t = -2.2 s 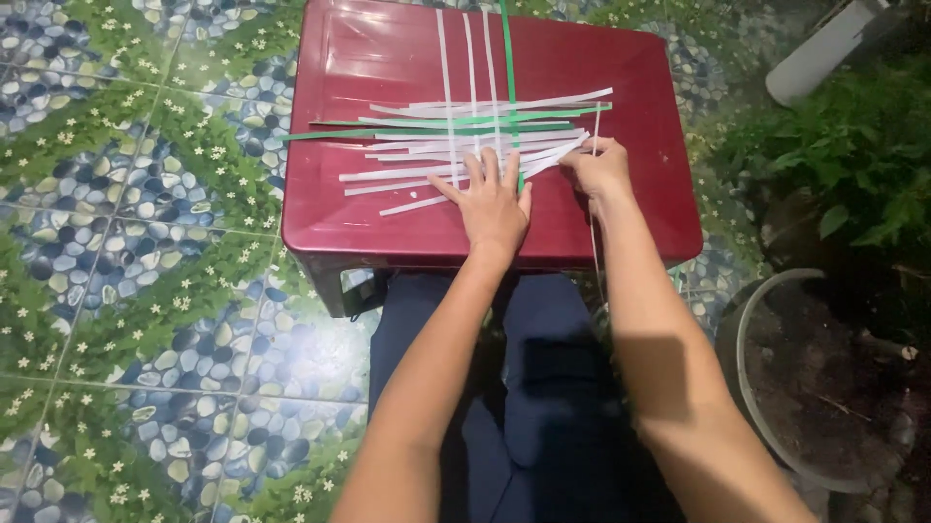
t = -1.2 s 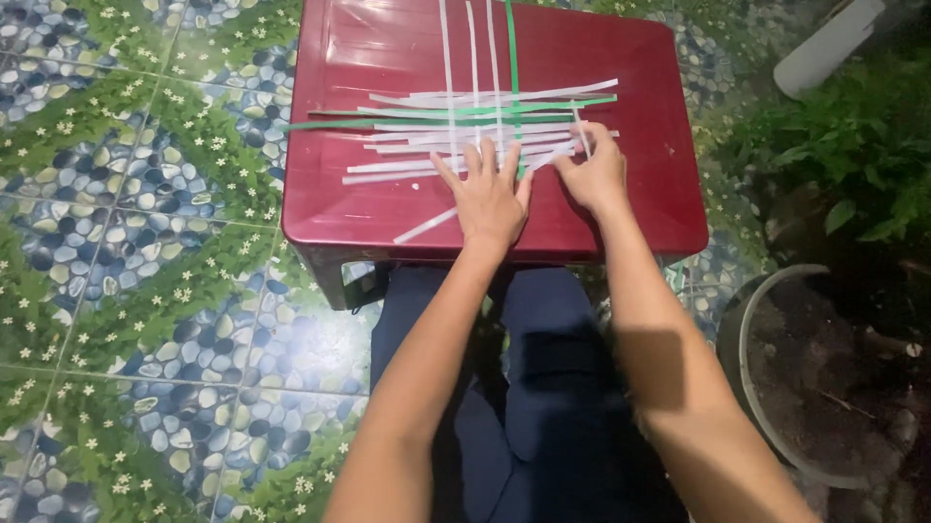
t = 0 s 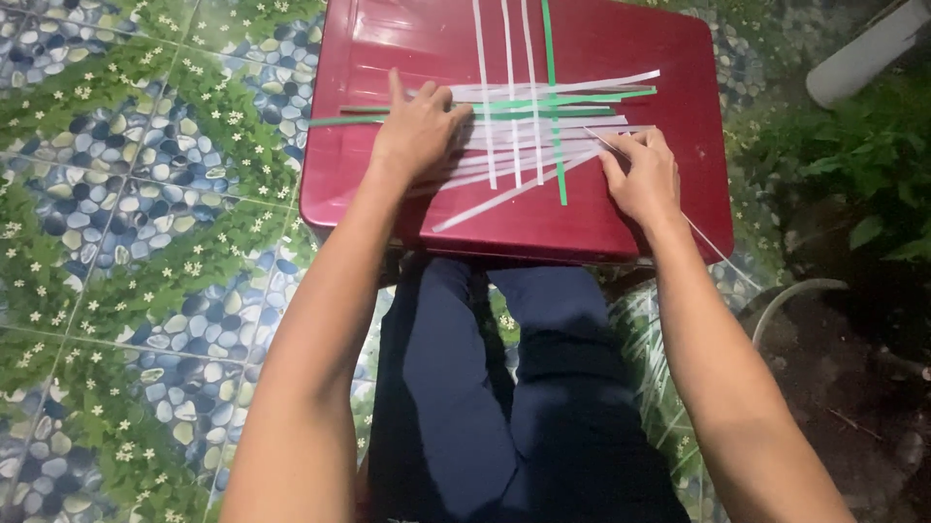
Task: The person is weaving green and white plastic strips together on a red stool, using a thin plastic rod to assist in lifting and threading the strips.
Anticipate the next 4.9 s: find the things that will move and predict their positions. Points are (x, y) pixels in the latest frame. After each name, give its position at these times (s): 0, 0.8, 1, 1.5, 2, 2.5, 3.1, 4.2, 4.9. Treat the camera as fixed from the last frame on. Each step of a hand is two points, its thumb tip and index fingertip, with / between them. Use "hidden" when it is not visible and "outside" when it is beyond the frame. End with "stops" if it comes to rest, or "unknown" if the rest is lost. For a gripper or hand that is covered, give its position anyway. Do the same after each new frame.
thin white plastic rod: (687, 222) (631, 208) (628, 206) (637, 206) (637, 202) (637, 198) (632, 195) (646, 205) (631, 220)
white plastic strip: (531, 183) (531, 183) (531, 183) (531, 183) (531, 183) (531, 183) (531, 183) (531, 183) (539, 202)
left hand: (454, 125)/(469, 106) (481, 137)/(493, 107) stops
right hand: (604, 155)/(605, 139) (539, 196)/(534, 185) (539, 193)/(535, 184) (546, 188)/(547, 177) (547, 188)/(545, 182) (552, 191)/(547, 187) (552, 197)/(544, 194) (563, 187)/(556, 177) (535, 222)/(536, 185)

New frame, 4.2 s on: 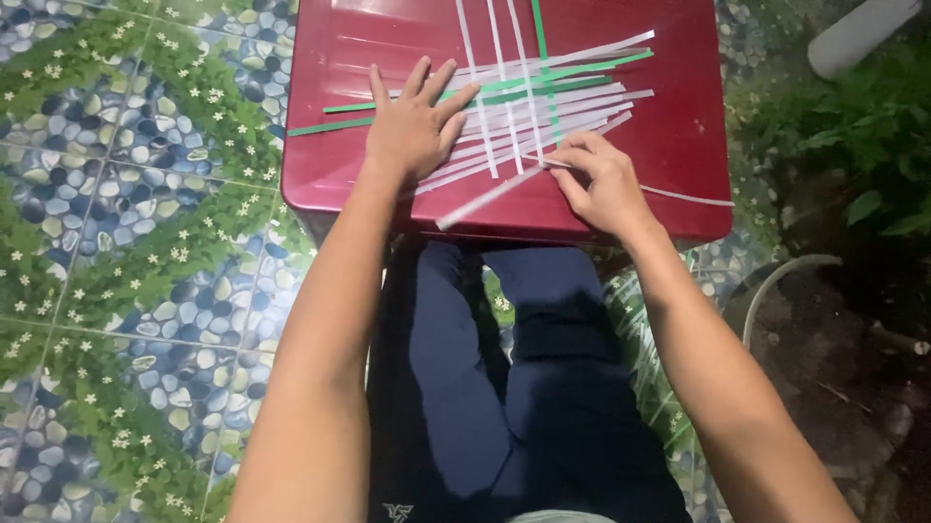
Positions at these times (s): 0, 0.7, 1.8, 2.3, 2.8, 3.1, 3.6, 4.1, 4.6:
thin white plastic rod: (643, 187) (627, 204) (593, 225) (608, 223) (621, 221) (622, 203) (628, 193) (629, 190) (609, 200)
white plastic strip: (534, 171) (528, 189) (547, 163) (528, 169) (517, 177) (513, 181) (514, 189) (513, 189) (506, 193)
left hand: (468, 115)/(479, 84) (468, 115)/(479, 84) (466, 114)/(479, 84) (467, 113)/(477, 82) (496, 176)/(512, 137) (483, 221)/(478, 183) (479, 214)/(483, 194) (483, 207)/(483, 199) (473, 209)/(478, 200)
right hand: (556, 169)/(549, 158) (526, 207)/(527, 168) (505, 208)/(501, 196) (521, 192)/(523, 167) (522, 171)/(520, 164) (523, 174)/(523, 166) (528, 183)/(524, 175) (527, 176)/(525, 166) (518, 173)/(525, 168)

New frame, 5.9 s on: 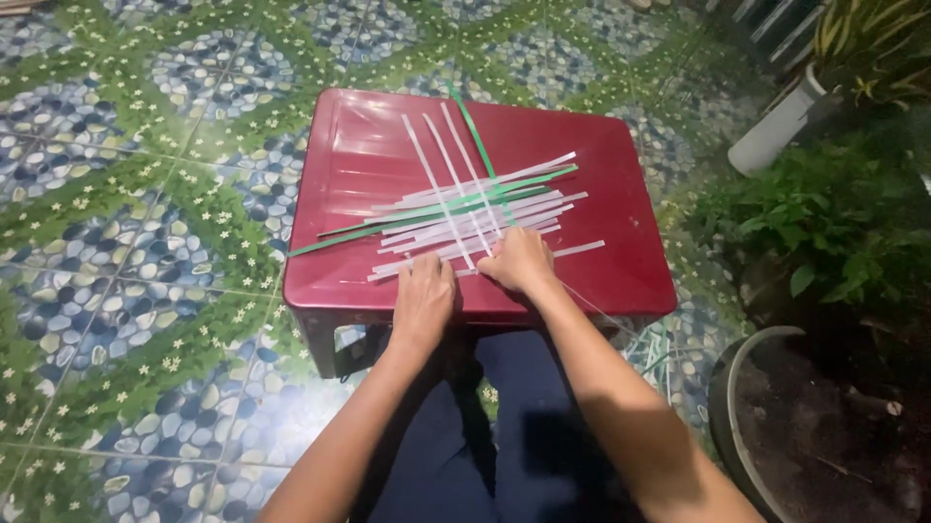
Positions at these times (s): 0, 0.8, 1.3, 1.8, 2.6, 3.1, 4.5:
thin white plastic rod: (575, 293) (596, 310) (597, 314) (569, 298) (523, 271) (605, 248) (640, 218)
white plastic strip: (473, 270) (477, 269) (484, 275) (489, 277) (525, 292) (595, 266) (630, 243)
left hand: (443, 276)/(442, 274) (445, 262)/(446, 270) (466, 281)/(464, 283) (485, 296)/(447, 275) (500, 306)/(460, 282) (512, 296)/(495, 260) (503, 328)/(512, 283)
right hand: (483, 267)/(494, 261) (484, 268)/(494, 263) (485, 266)/(497, 261) (486, 265)/(495, 260) (532, 297)/(527, 276) (604, 271)/(601, 263) (639, 247)/(633, 248)

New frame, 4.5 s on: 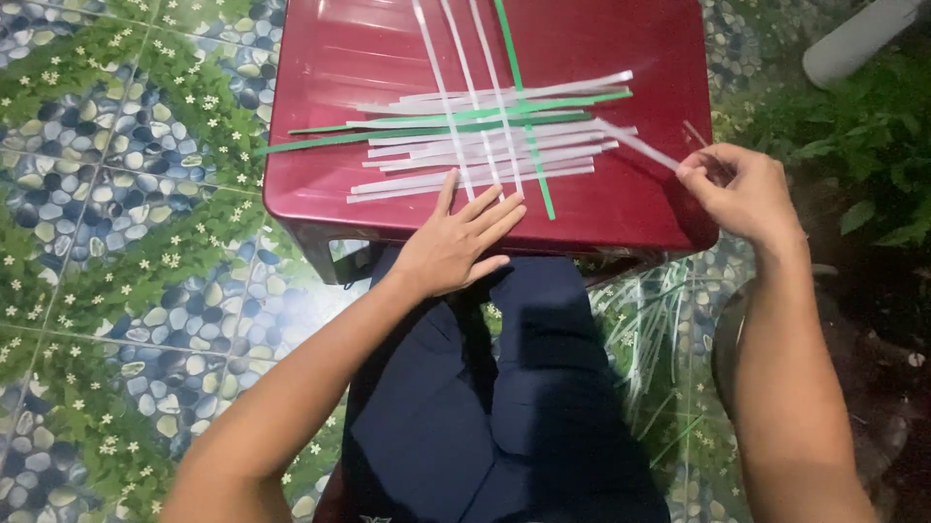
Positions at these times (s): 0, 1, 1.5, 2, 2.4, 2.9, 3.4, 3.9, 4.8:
thin white plastic rod: (698, 137) (587, 87) (592, 112) (701, 145) (572, 97) (576, 88) (555, 102) (632, 132) (627, 135)
white plastic strip: (678, 169) (584, 120) (590, 138) (581, 128) (574, 124) (567, 119) (551, 126) (538, 117) (529, 116)
woven green and white strips: (484, 135) (489, 167) stops
left hand: (510, 261)/(527, 209) (492, 175)/(490, 130) (506, 165)/(498, 125) (493, 168)/(498, 123) stops
right hand: (689, 174)/(682, 175) (589, 119)/(586, 126) (595, 134)/(593, 136) (594, 126)/(585, 121) (573, 122)/(586, 123) (579, 111)/(594, 125) (556, 120)/(554, 126) (541, 116)/(539, 112) (530, 114)/(528, 113)

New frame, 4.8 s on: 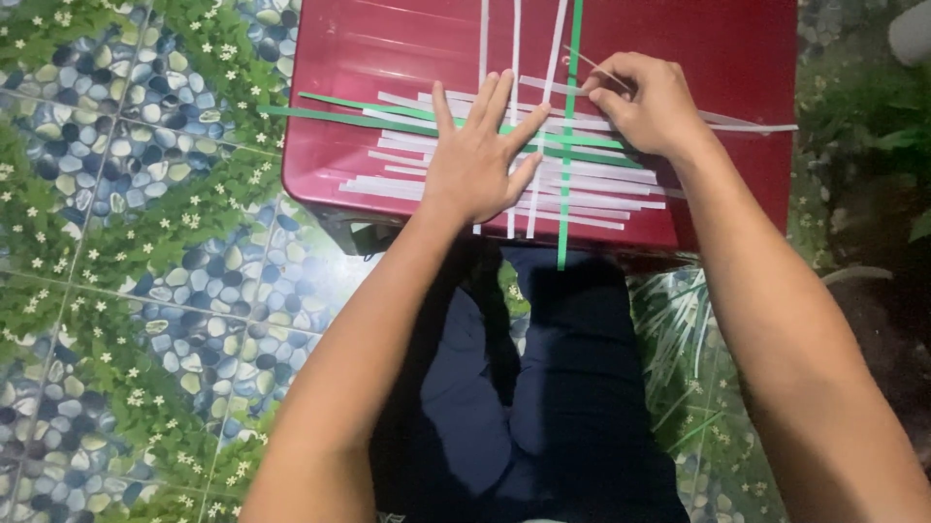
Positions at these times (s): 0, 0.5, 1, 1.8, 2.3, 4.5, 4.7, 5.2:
thin white plastic rod: (707, 125) (702, 117) (569, 52) (572, 59) (566, 51) hidden hidden hidden
white plastic strip: (589, 94) (575, 90) (565, 92) (565, 88) (557, 86) stops
left hand: (544, 154)/(551, 103) (546, 152)/(551, 105) (545, 152)/(549, 96) (541, 153)/(544, 97) (539, 153)/(542, 97) (534, 151)/(532, 91) (534, 151)/(530, 90) (535, 150)/(525, 87)
right hand: (591, 92)/(589, 90) (578, 90)/(578, 85) (569, 83)/(569, 83) (573, 84)/(574, 79) (566, 81)/(565, 80) (473, 26)/(488, 22) (496, 64)/(509, 58) unknown

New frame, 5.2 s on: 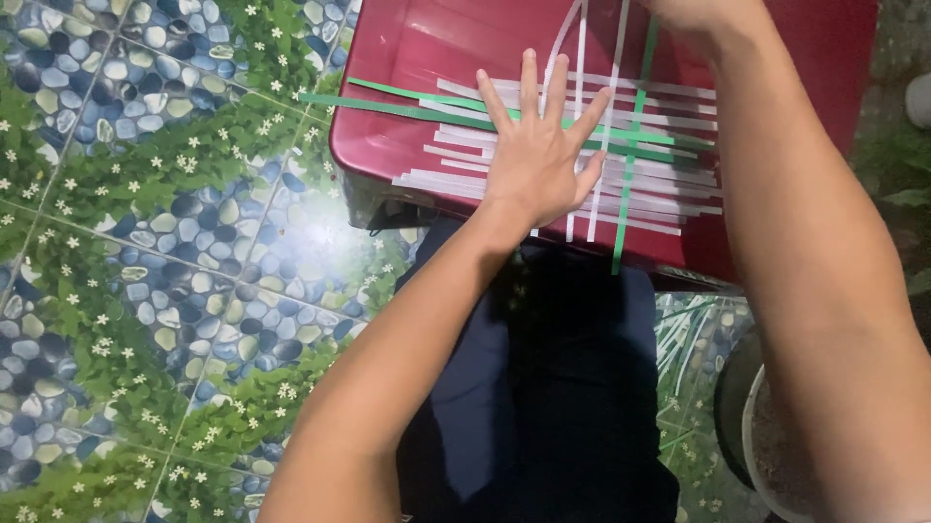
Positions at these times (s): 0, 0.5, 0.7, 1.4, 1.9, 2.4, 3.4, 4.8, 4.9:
thin white plastic rod: hidden hidden (781, 36) (740, 94) (742, 76) (701, 80) (759, 124) (801, 141) (799, 139)
white plastic strip: (658, 87) (658, 87) (658, 87) (689, 94) (700, 86) (653, 78) (651, 101) stops
left hand: (608, 157)/(610, 88) (608, 154)/(611, 87) (607, 152)/(611, 85) (612, 153)/(619, 87) (612, 154)/(619, 92) (614, 154)/(618, 92) (614, 148)/(591, 81) (595, 137)/(590, 96) (592, 144)/(593, 87)

